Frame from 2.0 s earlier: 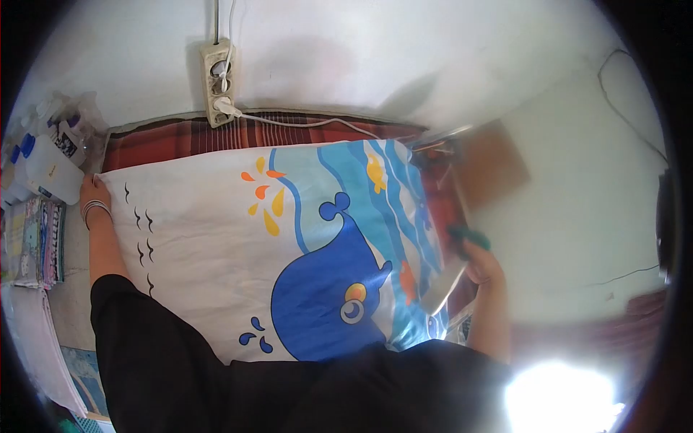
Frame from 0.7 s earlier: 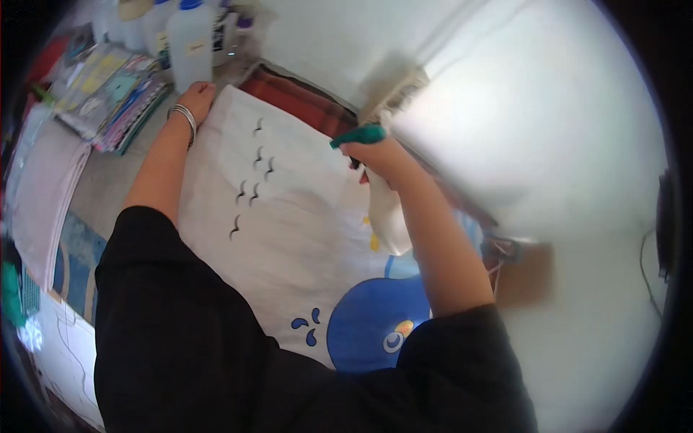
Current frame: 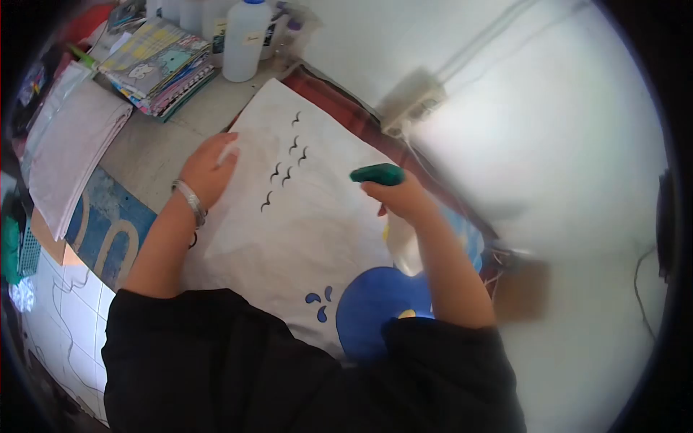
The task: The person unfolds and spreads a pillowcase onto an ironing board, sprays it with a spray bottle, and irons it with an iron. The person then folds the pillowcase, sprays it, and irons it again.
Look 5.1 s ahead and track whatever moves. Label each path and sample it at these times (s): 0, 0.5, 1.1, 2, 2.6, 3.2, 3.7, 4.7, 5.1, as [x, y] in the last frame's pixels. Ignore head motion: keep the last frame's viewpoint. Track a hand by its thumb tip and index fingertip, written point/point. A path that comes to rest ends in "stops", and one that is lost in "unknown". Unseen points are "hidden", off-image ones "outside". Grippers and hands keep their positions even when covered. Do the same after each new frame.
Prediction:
white spray bottle with green trigger: [398, 227] [480, 325] [498, 364] [507, 363] stops
clothes iron: [501, 257] [501, 257] [501, 257] [514, 252] [458, 281] [485, 281] [479, 250] [404, 248] [359, 274]
left hand: [234, 153]/[234, 138] [313, 197]/[308, 164] [352, 223]/[357, 193] [270, 181]/[266, 148] unknown
right hand: [366, 187]/[360, 179] [462, 283]/[460, 275] [510, 356]/[515, 354] [524, 250]/[525, 249] [461, 276]/[469, 275] [487, 279]/[494, 274] [477, 247]/[485, 244] [401, 251]/[419, 238] [353, 287]/[366, 266]

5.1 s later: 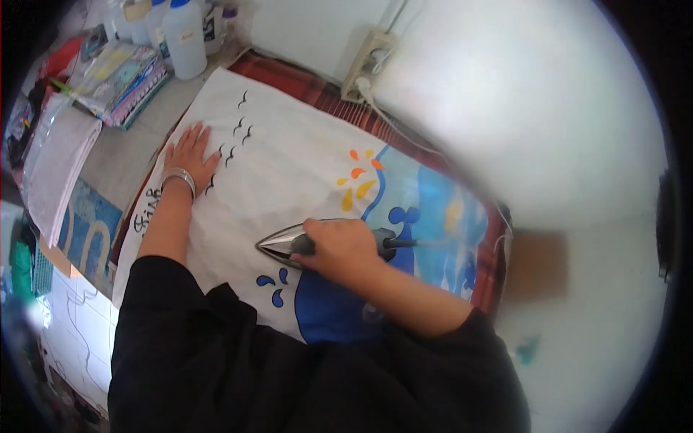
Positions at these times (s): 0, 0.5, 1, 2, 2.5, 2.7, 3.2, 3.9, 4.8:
whale-print pillowcase: [303, 211] [303, 211] [303, 211] [303, 211] [303, 211] [286, 226] [289, 225] [311, 224] [326, 251]
clothes iron: [309, 246] [313, 219] [346, 154] [193, 187] [231, 102] [233, 100] [269, 200] [349, 199] [533, 251]
right hand: [301, 260]/[317, 236] [304, 219]/[330, 204] [341, 135]/[361, 125] [188, 182]/[204, 161] [219, 86]/[237, 67] [221, 85]/[238, 65] [272, 206]/[300, 188] [352, 184]/[375, 165] [544, 256]/[549, 257]

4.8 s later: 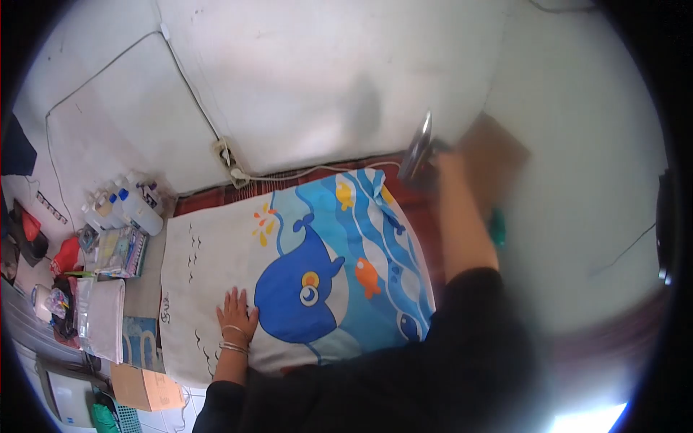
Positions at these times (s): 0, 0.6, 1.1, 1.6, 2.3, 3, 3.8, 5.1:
right hand: [436, 147]/[450, 142] [429, 157]/[440, 160] [356, 185]/[354, 179] [375, 188]/[385, 185] [371, 189]/[379, 182] [369, 186]/[370, 169] [368, 195]/[371, 182] [431, 324]/[439, 328]

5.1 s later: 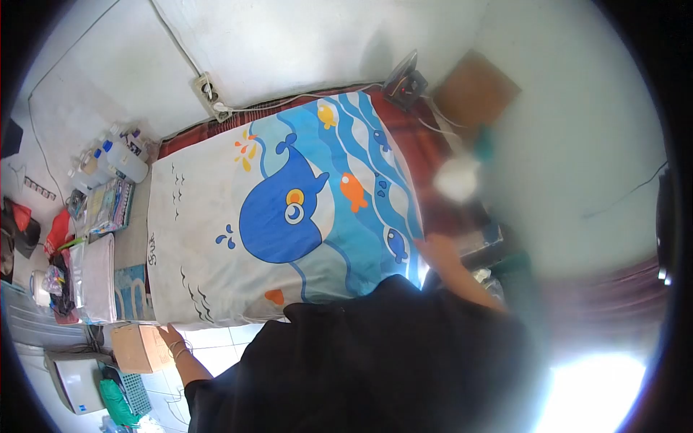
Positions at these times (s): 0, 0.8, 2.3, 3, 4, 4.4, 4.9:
whale-print pillowcase: [276, 216] [273, 235] [266, 208] [268, 221] [262, 213] [267, 217] [265, 224]
left hand: [167, 322]/[154, 323] [168, 339]/[168, 337] [135, 208]/[139, 206] [148, 247]/[147, 254] [132, 271]/[136, 277] [139, 269]/[140, 275] [144, 227]/[145, 229]
right hand: [418, 241]/[427, 247] [407, 299]/[412, 287] [358, 128]/[355, 129] [366, 137]/[376, 141] [396, 182]/[410, 178] [400, 193]/[412, 190] [334, 133]/[338, 125]

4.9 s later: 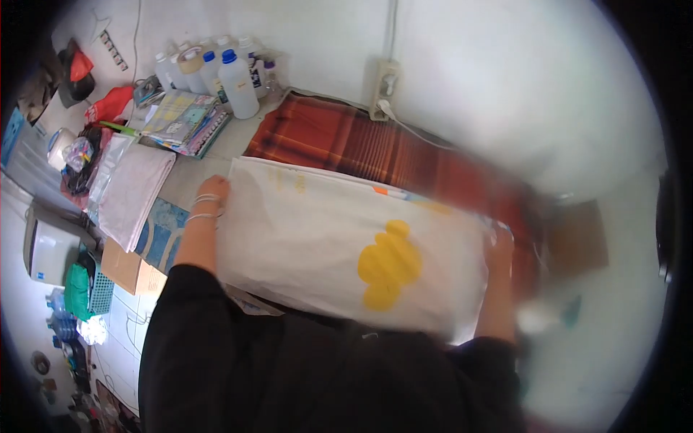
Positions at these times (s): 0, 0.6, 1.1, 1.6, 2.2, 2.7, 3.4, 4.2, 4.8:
whale-print pillowcase: [357, 254] [361, 251] [363, 251] [363, 251] [364, 236] [346, 233] [332, 224] [363, 225] [367, 233]
white spray bottle with green trigger: [544, 316] [544, 316] [544, 316] [544, 316] [540, 315] [417, 315] [292, 224] [393, 320] [477, 337]
left hand: [225, 181]/[222, 181] [241, 148]/[237, 150] [284, 233]/[280, 207] [237, 258]/[230, 236] [190, 256]/[193, 253] [190, 256]/[193, 256] [191, 259]/[195, 260] [191, 258]/[195, 260] [198, 260]/[194, 253]
right hand: [490, 236]/[495, 227] [488, 214]/[491, 224] [443, 241]/[448, 224] [478, 322]/[487, 308] [555, 306]/[556, 303] [387, 278]/[387, 263] [241, 193]/[252, 188] [357, 279]/[356, 269] [465, 302]/[460, 290]

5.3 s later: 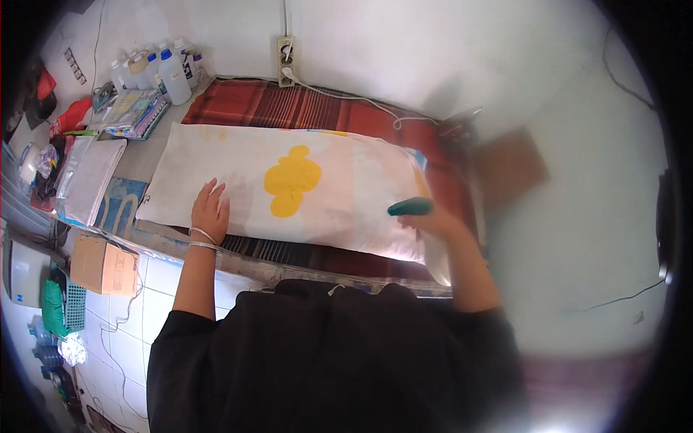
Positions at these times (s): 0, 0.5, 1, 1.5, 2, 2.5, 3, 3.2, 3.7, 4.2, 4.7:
whale-print pillowcase: [287, 186] [287, 186] [287, 186] [287, 186] [307, 193] [315, 192] [316, 191] [318, 191] [331, 189] [335, 179] [335, 179]
white spray bottle with green trigger: [433, 247] [462, 236] [498, 265] [485, 226] stops
left hand: [225, 200]/[222, 186] [260, 204]/[254, 184] [285, 192]/[279, 171] [297, 193]/[293, 171] unknown
right hand: [400, 222]/[394, 212] [453, 196]/[451, 188] [505, 235]/[505, 225] [487, 239]/[498, 239] [434, 264]/[437, 264] [460, 243]/[457, 240] [445, 257]/[448, 253] [426, 262]/[429, 258] [458, 249]/[460, 243] [423, 239]/[426, 220] [404, 191]/[403, 177]

